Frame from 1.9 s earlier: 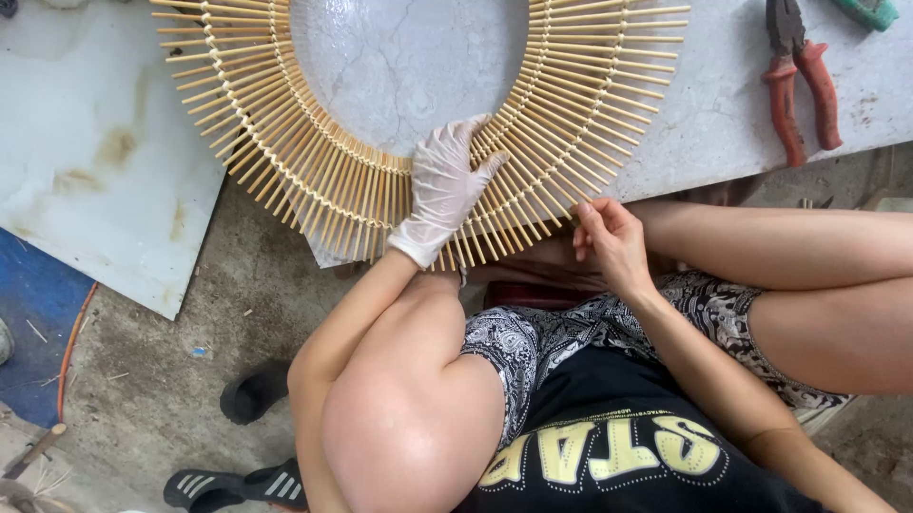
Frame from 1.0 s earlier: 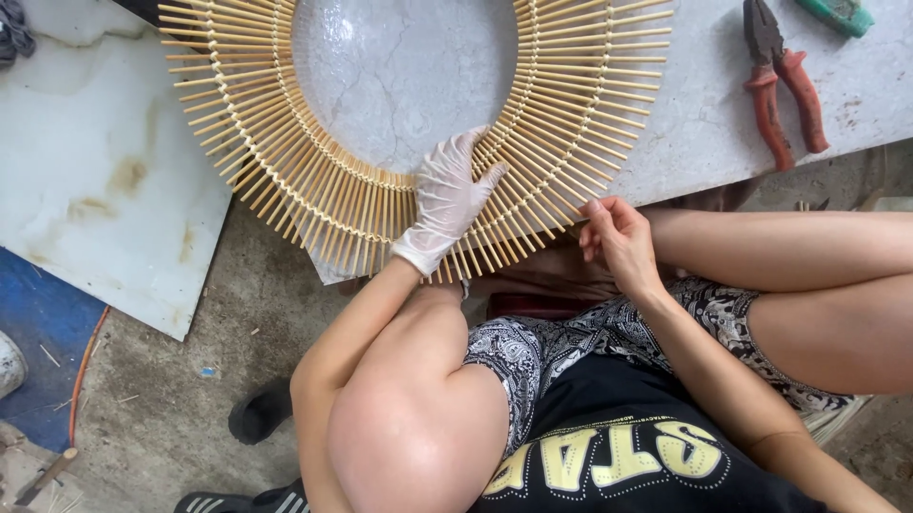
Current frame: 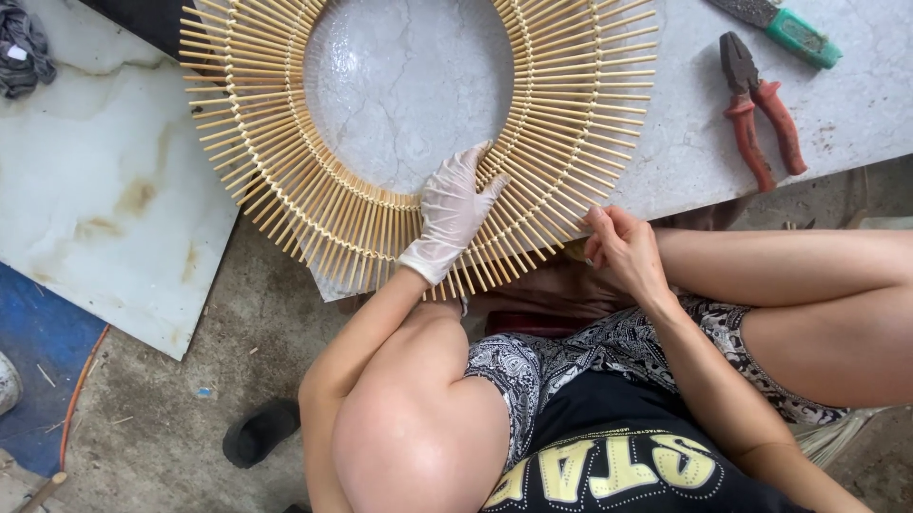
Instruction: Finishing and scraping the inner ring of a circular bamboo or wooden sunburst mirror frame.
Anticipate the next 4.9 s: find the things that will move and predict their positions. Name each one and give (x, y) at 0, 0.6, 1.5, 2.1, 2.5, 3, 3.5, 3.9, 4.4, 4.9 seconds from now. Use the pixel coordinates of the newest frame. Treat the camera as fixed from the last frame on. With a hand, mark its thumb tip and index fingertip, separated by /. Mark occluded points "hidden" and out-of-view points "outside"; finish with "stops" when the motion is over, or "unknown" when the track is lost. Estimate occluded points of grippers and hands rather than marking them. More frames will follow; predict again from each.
bamboo sunburst ring frame: (409, 81) (418, 78) (416, 75) (427, 70) (432, 76) (432, 71) (438, 63) (424, 67) stops
left hand: (507, 177)/(482, 141) (463, 207)/(461, 174) (487, 186)/(477, 141) (490, 174)/(486, 149) (498, 178)/(497, 152) (499, 177)/(493, 133) (496, 177)/(497, 148) (498, 182)/(487, 143) (498, 176)/(489, 137) (499, 175)/(490, 132)
right hand: (594, 208)/(579, 224) (555, 272)/(549, 285) (565, 247)/(554, 255) (563, 247)/(550, 251) (583, 236)/(574, 242) (584, 235)/(572, 236) (570, 247)/(561, 252) (562, 245)/(556, 250) (582, 232)/(575, 234) (595, 221)/(580, 227)

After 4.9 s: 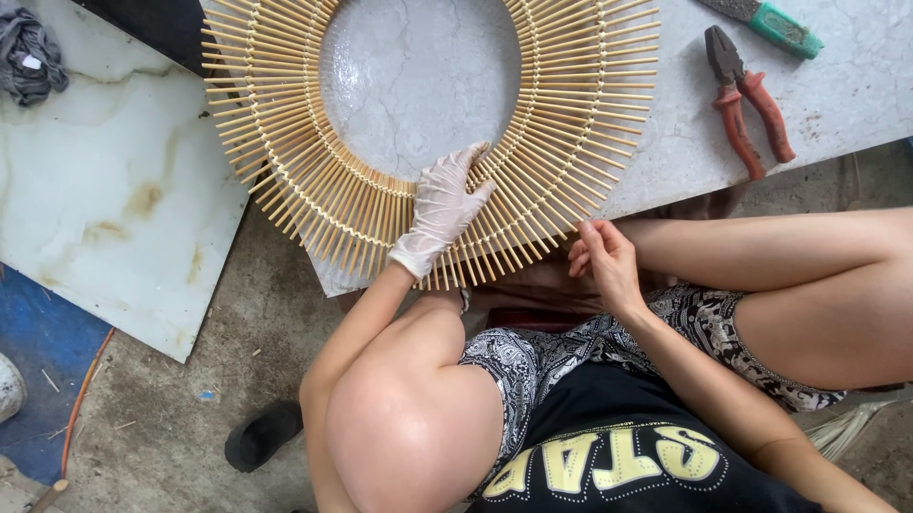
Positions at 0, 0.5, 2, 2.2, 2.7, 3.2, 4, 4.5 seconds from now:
bamboo sunburst ring frame: (421, 77) (420, 77) outside outside outside outside outside (301, 6)
green-handled scraper knife: (759, 16) (759, 16) (517, 243) (498, 222) (463, 231) (442, 213) (629, 63) (698, 8)
left hand: (494, 183)/(484, 141) (470, 148)/(468, 133) (215, 28)/outside (231, 31)/outside (185, 8)/outside outside outside outside
right hand: (588, 226)/(574, 232) (612, 218)/(597, 224) (463, 99)/(412, 38) (420, 103)/(361, 55) (403, 110)/(351, 60) (393, 101)/(342, 53) (403, 99)/(354, 87) outside

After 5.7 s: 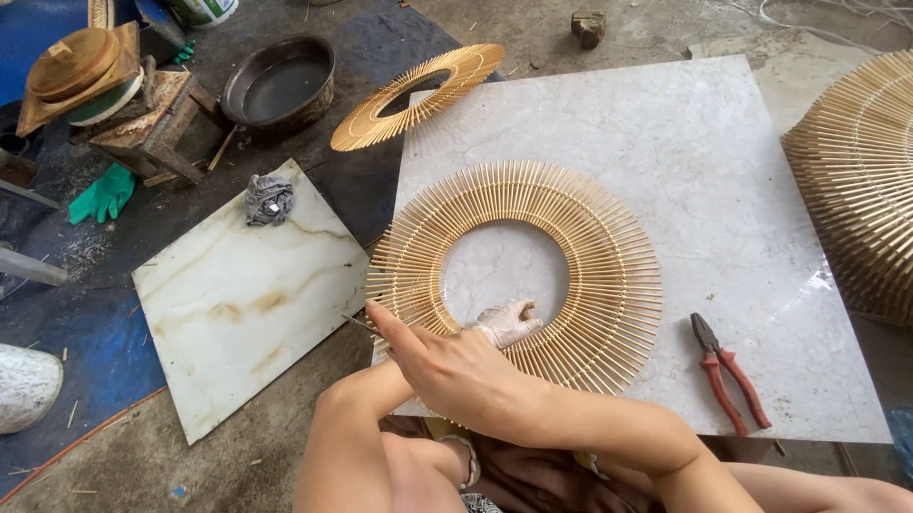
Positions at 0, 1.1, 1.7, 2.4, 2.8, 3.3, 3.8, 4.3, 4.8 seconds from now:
bamboo sunburst ring frame: (505, 278) (509, 286) (509, 287) (513, 288) stops
green-handled scraper knife: (392, 339) hidden (742, 294) (738, 299) (736, 303) (733, 307) (753, 309) stops
left hand: (498, 356)/(495, 327) (501, 309)/(496, 293) (473, 304)/(464, 291) stops
right hand: (419, 365)/(383, 297) (574, 277)/(567, 259) (719, 287)/(739, 280) (724, 295)/(746, 276) (723, 296)/(743, 276) (717, 290)/(741, 277) (569, 311)/(588, 280) (557, 328)/(579, 293) (557, 325)/(577, 292)

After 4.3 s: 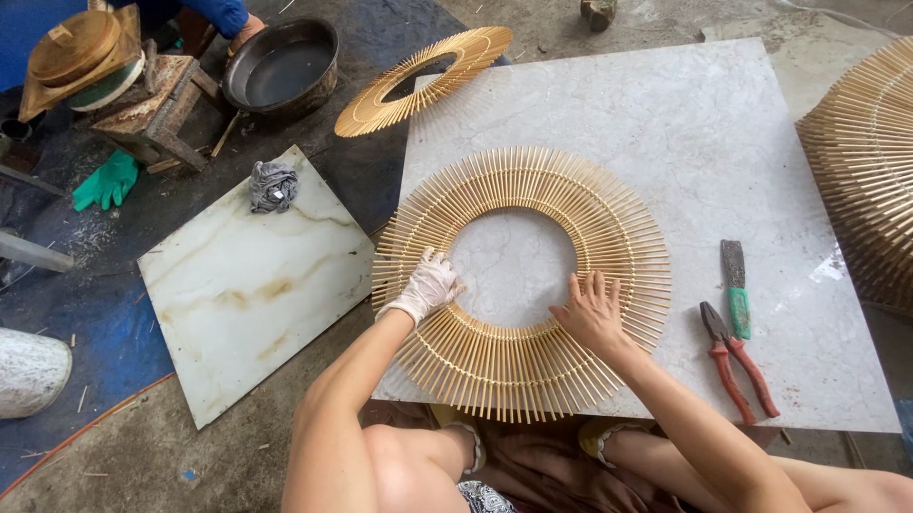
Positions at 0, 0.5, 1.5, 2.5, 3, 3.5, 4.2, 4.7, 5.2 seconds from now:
bamboo sunburst ring frame: (514, 269) (511, 266) (517, 287) (557, 320) (565, 341) (562, 348) stops
left hand: (464, 289)/(451, 274) (464, 289)/(452, 275) (500, 347)/(482, 350) (503, 347)/(497, 336) (551, 275)/(545, 224) (566, 279)/(553, 230) (570, 279)/(559, 231) (574, 280)/(574, 237) (584, 284)/(576, 239)
right hand: (551, 307)/(574, 271) (551, 304)/(572, 270) (580, 282)/(569, 232) (636, 297)/(620, 270) (570, 218)/(571, 206) (560, 209)/(561, 207) (578, 203)/(580, 206) (588, 210)/(585, 208) (601, 216)/(600, 216)

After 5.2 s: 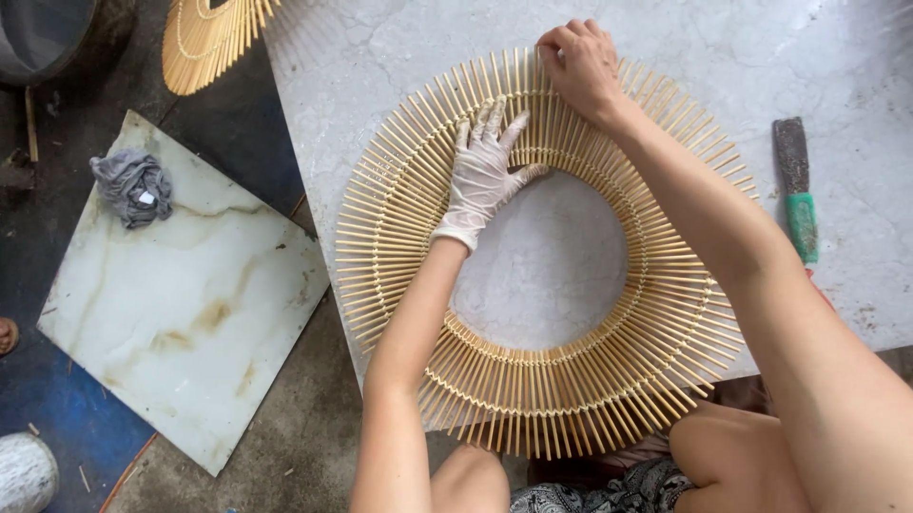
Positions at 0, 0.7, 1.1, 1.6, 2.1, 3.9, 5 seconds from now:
bamboo sunburst ring frame: (536, 258) (545, 252) (549, 254) (545, 254) (541, 251) (526, 250) (389, 311)
green-handled scraper knife: (796, 191) (796, 191) (796, 191) (796, 191) (796, 191) (796, 191) (802, 358)
left hand: (549, 174)/(521, 108) (533, 177)/(500, 109) (529, 162)/(494, 106) (533, 168)/(507, 102) (533, 160)/(511, 100) (535, 168)/(539, 160) (359, 280)/(378, 170)
right hand: (546, 46)/(545, 46) (525, 44)/(522, 30) (504, 43)/(498, 44) (512, 43)/(509, 42) (528, 39)/(522, 31) (838, 79)/(857, 94) (671, 304)/(670, 239)

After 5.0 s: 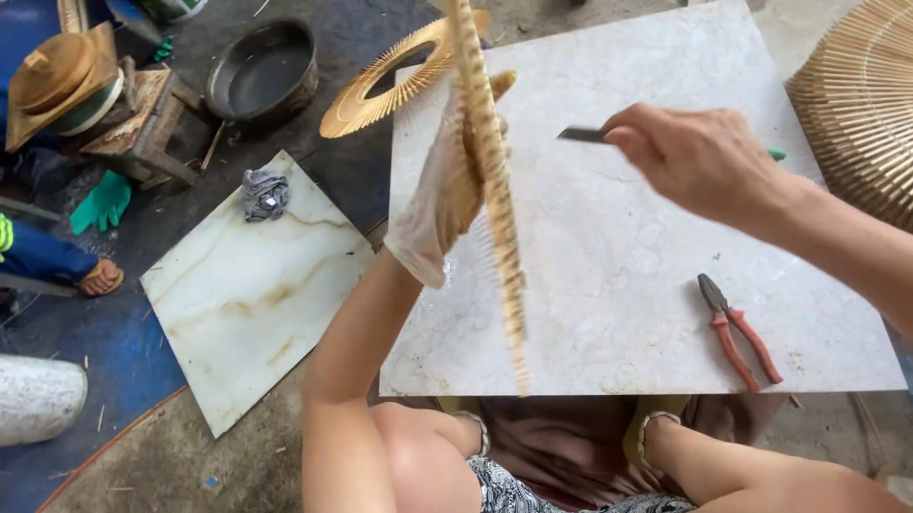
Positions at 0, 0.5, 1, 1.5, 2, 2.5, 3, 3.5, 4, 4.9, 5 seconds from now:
bamboo sunburst ring frame: (485, 157) (485, 165) (504, 159) (505, 162) (500, 163) (508, 165) (511, 168) (500, 168) (510, 169) (516, 155) (514, 164)
green-handled scraper knife: (663, 144) (618, 195) (596, 165) (592, 158) (590, 162) (591, 166) (587, 178) (578, 180) (583, 184) (592, 181) (587, 187)
left hand: (489, 111)/(505, 85) (485, 128)/(509, 104) (503, 111)/(535, 103) (502, 116)/(536, 109) (503, 112)/(536, 122) (507, 116)/(541, 113) (510, 116)/(539, 114) (506, 116)/(538, 115) (513, 101)/(545, 127) (515, 100)/(553, 108) (518, 101)/(551, 107)
right hand: (617, 141)/(624, 142) (566, 164)/(605, 169) (568, 165)/(561, 95) (555, 157)/(549, 106) (553, 159)/(549, 103) (554, 163)/(555, 104) (551, 172)/(556, 110) (552, 181)/(551, 109) (555, 182)/(554, 111) (556, 185)/(554, 130) (549, 188)/(555, 115)

